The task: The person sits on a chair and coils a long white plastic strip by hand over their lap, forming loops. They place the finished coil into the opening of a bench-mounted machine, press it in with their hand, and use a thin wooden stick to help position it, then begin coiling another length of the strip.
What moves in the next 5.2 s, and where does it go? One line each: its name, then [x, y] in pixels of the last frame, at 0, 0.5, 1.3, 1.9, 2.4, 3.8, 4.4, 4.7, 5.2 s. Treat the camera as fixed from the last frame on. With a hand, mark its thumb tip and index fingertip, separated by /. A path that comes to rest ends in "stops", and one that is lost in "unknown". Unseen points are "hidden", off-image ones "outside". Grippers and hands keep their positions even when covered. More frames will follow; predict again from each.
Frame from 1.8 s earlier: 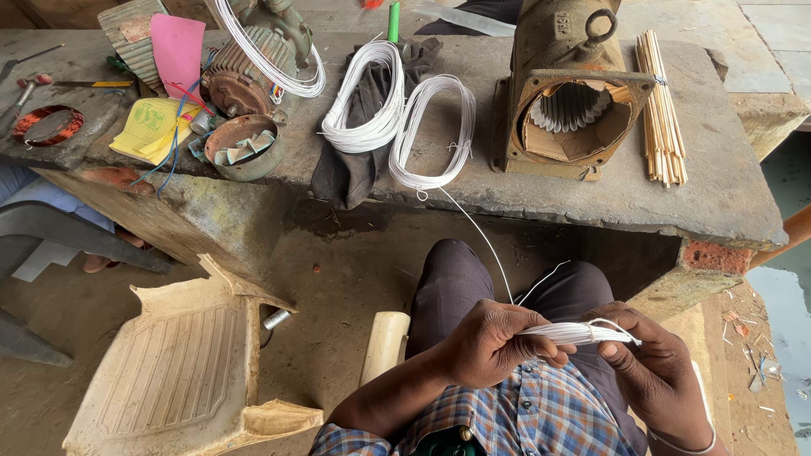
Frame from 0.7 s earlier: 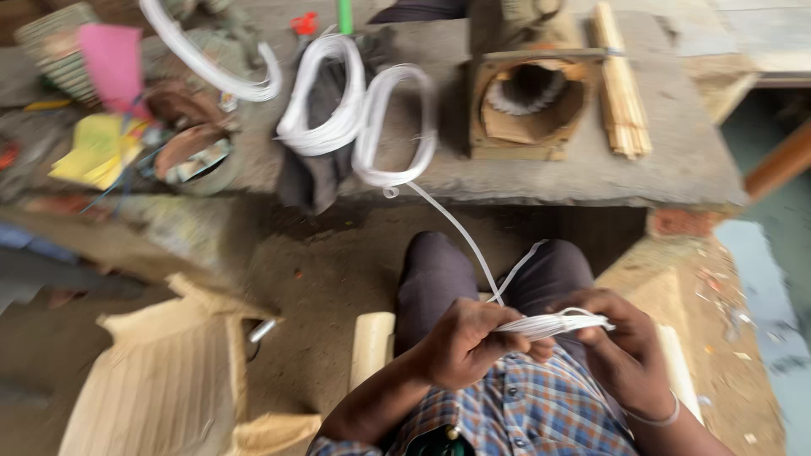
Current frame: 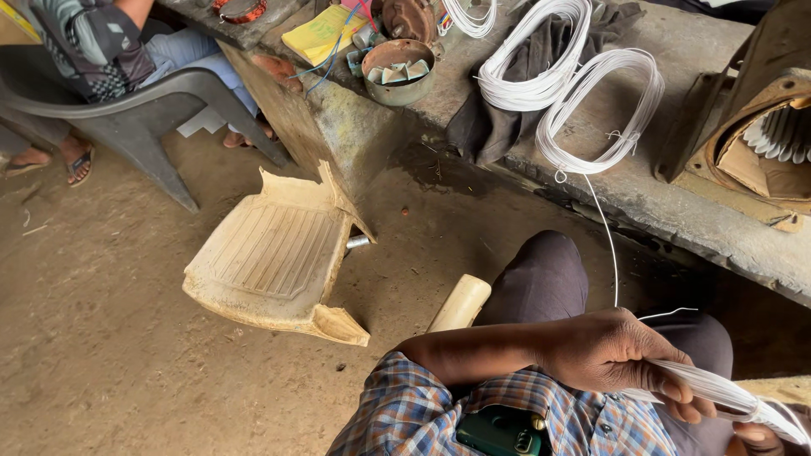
white wire coil tied with string: [716, 395] [715, 405] [726, 390] [722, 391] [721, 393] [690, 387] [659, 437] stops
left hand: [671, 392]/[692, 403] [666, 398]/[688, 413] [681, 387]/[693, 399] [679, 387]/[692, 394] [676, 392]/[690, 401] [677, 385]/[681, 368] outside outside outside
right hand: [732, 390]/[735, 375] [733, 389]/[733, 372] [738, 393]/[737, 375] [742, 390]/[738, 368] [738, 394]/[734, 371] [723, 426]/[722, 402] outside outside outside

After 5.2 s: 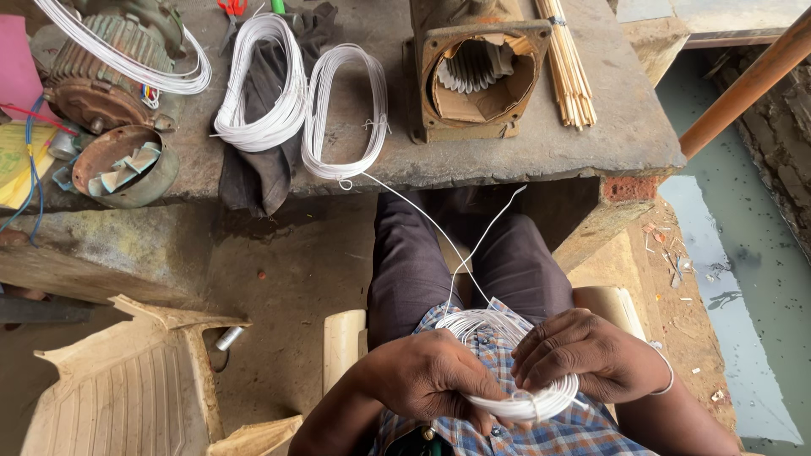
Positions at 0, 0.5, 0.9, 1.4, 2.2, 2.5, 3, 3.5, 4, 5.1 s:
white wire coil tied with string: [507, 365] [511, 351] [514, 352] [516, 341] [511, 343] [509, 342] [507, 327] [506, 327] [502, 330] [501, 332]
left hand: [480, 429]/[511, 408] [491, 389]/[507, 369] [489, 385]/[506, 365] [487, 366]/[504, 348] [482, 367]/[502, 355] [482, 368]/[499, 343] [474, 353]/[492, 322] [471, 350]/[487, 321] [473, 349]/[493, 345] [477, 353]/[493, 354]
right hand: [556, 378]/[538, 386] [555, 353]/[531, 347] [555, 352]/[529, 345] [544, 348]/[528, 331] [538, 349]/[523, 337] [541, 349]/[523, 336] [534, 337]/[521, 326] [534, 333]/[523, 327] [534, 336]/[522, 327] [530, 344]/[516, 338]

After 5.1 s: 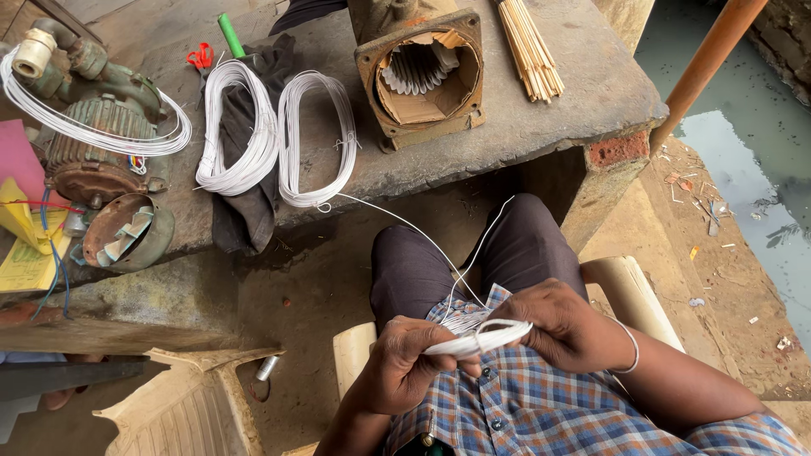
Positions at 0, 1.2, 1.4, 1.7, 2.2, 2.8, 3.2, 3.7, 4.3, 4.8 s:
white wire coil tied with string: [478, 333] [474, 309] [472, 304] [423, 281] [364, 222] [357, 194] [358, 188] [352, 194] [353, 201] [349, 202]
left hand: [451, 360]/[472, 357] [446, 331]/[455, 299] [445, 317]/[463, 308] [393, 280]/[411, 263] [331, 217]/[353, 217] [329, 194]/[345, 202] [332, 191]/[345, 197] [325, 195]/[343, 201] [323, 201]/[341, 210] [320, 201]/[338, 210]
right hand: [509, 339]/[496, 336] [499, 313]/[492, 303] [504, 305]/[495, 296] [500, 203]/[489, 182] [470, 72]/[443, 51] [484, 74]/[493, 25] [488, 88]/[531, 39] [484, 88]/[530, 37] [431, 141]/[453, 103] [425, 144]/[440, 108]

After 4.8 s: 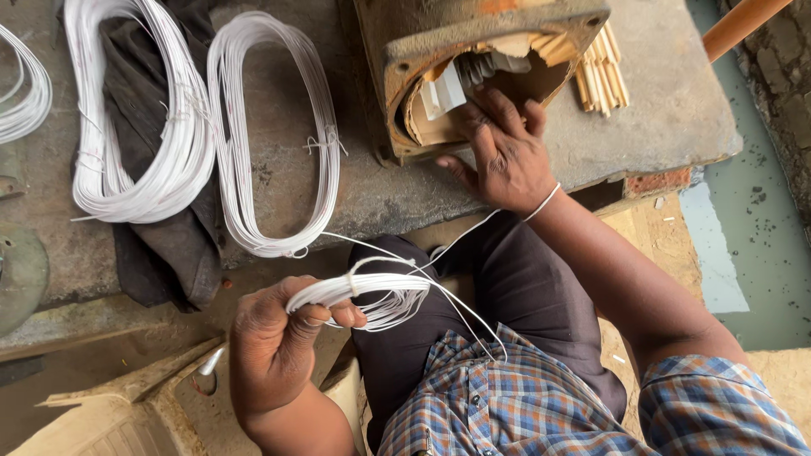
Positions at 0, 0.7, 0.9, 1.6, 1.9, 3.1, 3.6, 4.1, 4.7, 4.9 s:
white wire coil tied with string: [361, 296] [355, 305] [355, 303] [538, 384] [551, 401] [525, 236] [525, 219] [520, 194] [516, 189] [517, 188]
left hand: [318, 308]/[340, 304] [308, 325]/[320, 304] [306, 319]/[319, 311] [525, 417]/[529, 376] [550, 452]/[554, 399] [490, 188]/[483, 139] [494, 177]/[471, 136] [474, 153]/[457, 119] [469, 158]/[454, 123] [480, 169]/[454, 126]
right hand: [441, 159]/[466, 110] [421, 164]/[445, 133] [418, 161]/[442, 133] [592, 337]/[545, 313] [592, 334]/[552, 315] [532, 179]/[521, 122] [535, 157]/[523, 104] [530, 141]/[511, 113] [521, 133]/[511, 119] [527, 145]/[483, 123]

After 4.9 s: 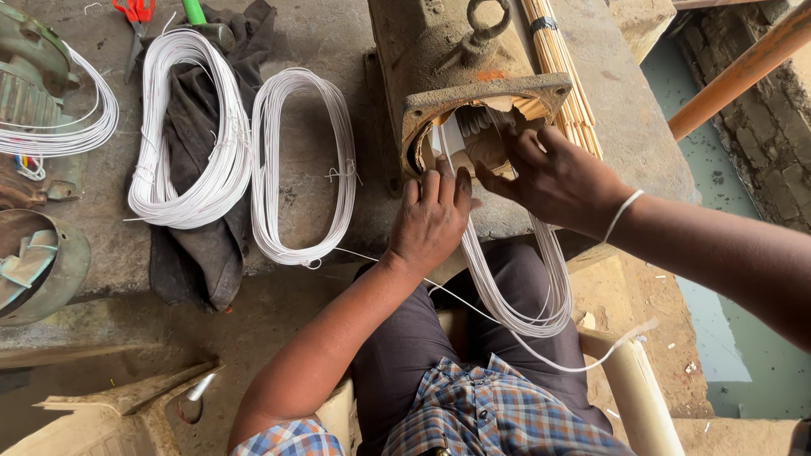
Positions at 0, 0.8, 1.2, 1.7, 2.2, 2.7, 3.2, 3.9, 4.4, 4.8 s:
white wire coil tied with string: [507, 220] [505, 230] [503, 223] [500, 217] [489, 225] [495, 217] [497, 211] [497, 198] [494, 199] [499, 193]
left hand: [476, 203]/[456, 166] [477, 218]/[466, 173] [464, 196]/[485, 173] [462, 204]/[445, 176] [456, 214]/[442, 188] [475, 218]/[438, 192] [470, 206]/[444, 183] [456, 203]/[445, 186] [451, 199]/[441, 178] [455, 206]/[443, 184]
right hand: [515, 185]/[479, 164] [502, 208]/[484, 169] [498, 185]/[492, 158] [490, 177]/[479, 142] [488, 197]/[485, 151] [513, 181]/[504, 157] [514, 180]/[504, 161] [512, 167]/[506, 148] [506, 169]/[484, 138] [512, 172]/[502, 143]

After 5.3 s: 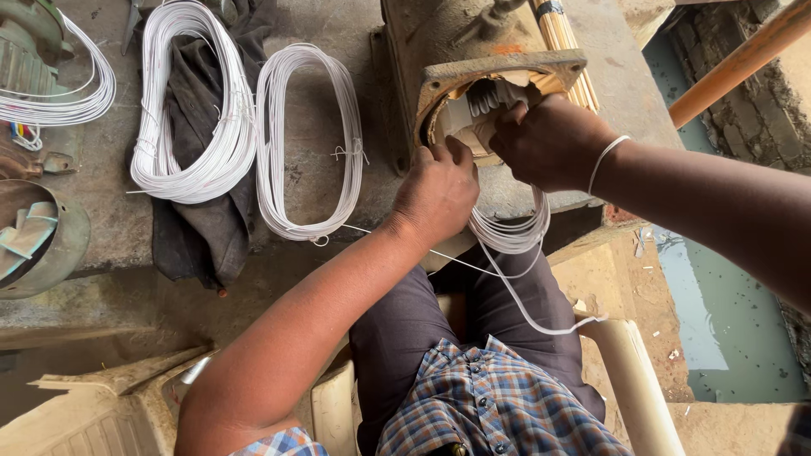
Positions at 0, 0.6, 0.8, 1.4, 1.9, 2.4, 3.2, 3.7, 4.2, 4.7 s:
white wire coil tied with string: [502, 171] [509, 171] [506, 165] [500, 153] [486, 140] [487, 126] [483, 129] [485, 123] stops
left hand: [458, 184]/[448, 162] [470, 188]/[455, 168] [464, 173]/[451, 151] [450, 181]/[454, 156] [451, 166]/[449, 154] [461, 153]/[460, 140] [465, 165]/[459, 165] [467, 155]/[462, 147] [497, 243]/[512, 218] [468, 217]/[472, 193]
right hand: [513, 156]/[509, 135] [535, 154]/[524, 129] [518, 137]/[509, 117] [512, 136]/[507, 121] [516, 133]/[521, 121] [511, 138]/[509, 120] [500, 160]/[496, 152] [491, 161]/[486, 132] [464, 278]/[462, 259] [480, 255]/[472, 236]

